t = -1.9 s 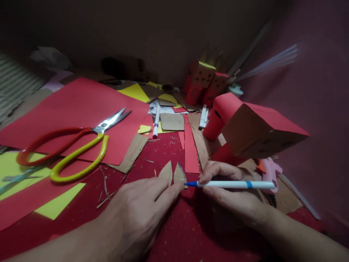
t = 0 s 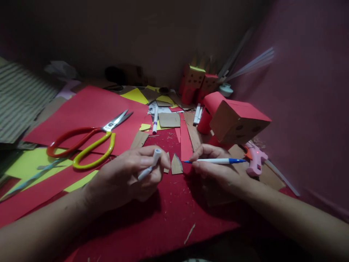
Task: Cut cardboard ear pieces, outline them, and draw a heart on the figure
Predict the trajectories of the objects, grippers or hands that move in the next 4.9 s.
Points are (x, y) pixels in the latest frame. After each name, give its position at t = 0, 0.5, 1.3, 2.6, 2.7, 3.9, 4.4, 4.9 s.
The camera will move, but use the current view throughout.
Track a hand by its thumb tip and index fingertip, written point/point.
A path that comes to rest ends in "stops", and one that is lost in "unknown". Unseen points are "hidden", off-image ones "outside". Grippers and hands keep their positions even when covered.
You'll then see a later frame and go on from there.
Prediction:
blue and white dual-tip marker: (214, 161) (215, 169) (215, 172) (214, 169) (214, 169) (217, 171) (216, 168) (218, 172)
left hand: (159, 156)/(162, 173) (159, 174)/(178, 166) (161, 176)/(180, 165) (159, 179)/(176, 164) stops
right hand: (186, 162)/(191, 162) (188, 169)/(193, 172) (188, 173)/(192, 176) (189, 170)/(190, 173) (189, 170)/(191, 173) (190, 174)/(191, 177) (190, 171)/(190, 173) (192, 175)/(193, 179)

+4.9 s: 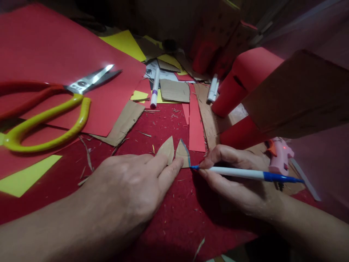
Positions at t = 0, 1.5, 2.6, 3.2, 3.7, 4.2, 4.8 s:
blue and white dual-tip marker: (246, 174) (245, 167) (242, 167) (238, 165) (238, 165) (236, 166) (240, 168)
right hand: (203, 170)/(206, 178) (199, 163)/(203, 169) (197, 162)/(200, 167) (196, 159)/(198, 161) (198, 159)/(197, 160) (198, 159)/(198, 160) (202, 161)/(203, 163)

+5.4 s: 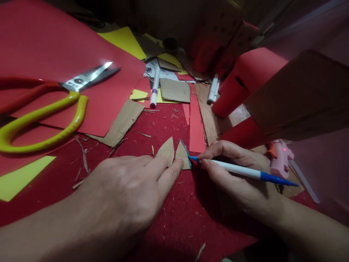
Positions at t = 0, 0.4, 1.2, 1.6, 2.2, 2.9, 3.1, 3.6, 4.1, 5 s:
blue and white dual-tip marker: (243, 171) (238, 168) (239, 168) (235, 167) (237, 167) (234, 166) (237, 167) (231, 165) (238, 157) (251, 180)
right hand: (203, 162)/(203, 167) (198, 160)/(197, 164) (199, 160)/(201, 165) (197, 158)/(197, 161) (197, 157)/(196, 160) (197, 157)/(197, 161) (199, 158)/(200, 163) (195, 157)/(192, 157) (195, 150)/(202, 154) (207, 173)/(208, 178)

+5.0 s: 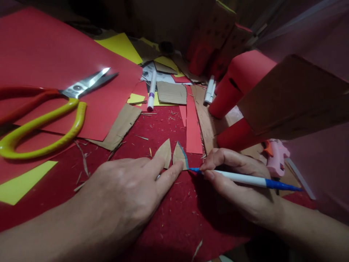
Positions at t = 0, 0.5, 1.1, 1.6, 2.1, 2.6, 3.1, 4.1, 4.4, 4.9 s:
blue and white dual-tip marker: (245, 179) (245, 177) (240, 174) (239, 172) (239, 172) (241, 176) (242, 178) (244, 172) (242, 166) (230, 164)
left hand: (152, 177)/(181, 158) (148, 177)/(182, 158) (151, 179)/(182, 159) (150, 178)/(181, 159) (149, 171)/(181, 159) (151, 179)/(182, 160) (155, 175)/(180, 157) (154, 178)/(181, 160) (152, 175)/(183, 154) (144, 170)/(178, 151)
right hand: (204, 173)/(204, 177) (202, 171)/(204, 177) (199, 169)/(200, 174) (199, 167)/(199, 173) (197, 165)/(200, 169) (201, 170)/(200, 175) (202, 172)/(202, 179) (201, 167)/(203, 171) (199, 158)/(203, 165) (198, 160)/(200, 165)

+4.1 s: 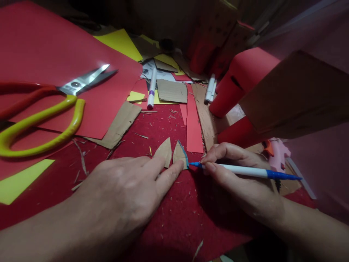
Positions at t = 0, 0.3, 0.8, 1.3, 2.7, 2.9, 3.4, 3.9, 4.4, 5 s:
blue and white dual-tip marker: (245, 171) (244, 166) (232, 163) (233, 167) (237, 164) (233, 160) (233, 164) (229, 162) stops
left hand: (154, 177)/(181, 159) (152, 174)/(183, 153) (144, 169)/(179, 151) (151, 175)/(182, 150) (154, 177)/(183, 150) (154, 175)/(183, 150) (156, 173)/(182, 149) (158, 173)/(183, 148) (150, 178)/(183, 154) (151, 179)/(181, 156)
right hand: (202, 166)/(203, 170) (199, 157)/(203, 164) (199, 159)/(201, 164) (198, 162)/(200, 167) (202, 157)/(201, 161) (200, 154)/(201, 160) (197, 157)/(197, 163) (196, 154)/(194, 160) stops

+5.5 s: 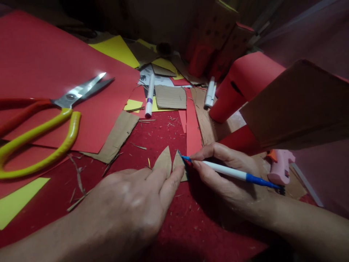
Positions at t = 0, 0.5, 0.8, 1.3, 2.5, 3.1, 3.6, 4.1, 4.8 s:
left hand: (151, 191)/(182, 163) (155, 192)/(183, 163) (152, 192)/(183, 162) (152, 188)/(183, 161) (153, 190)/(183, 162) (153, 189)/(182, 165) (150, 191)/(184, 165) (154, 187)/(179, 166) (155, 184)/(180, 157)

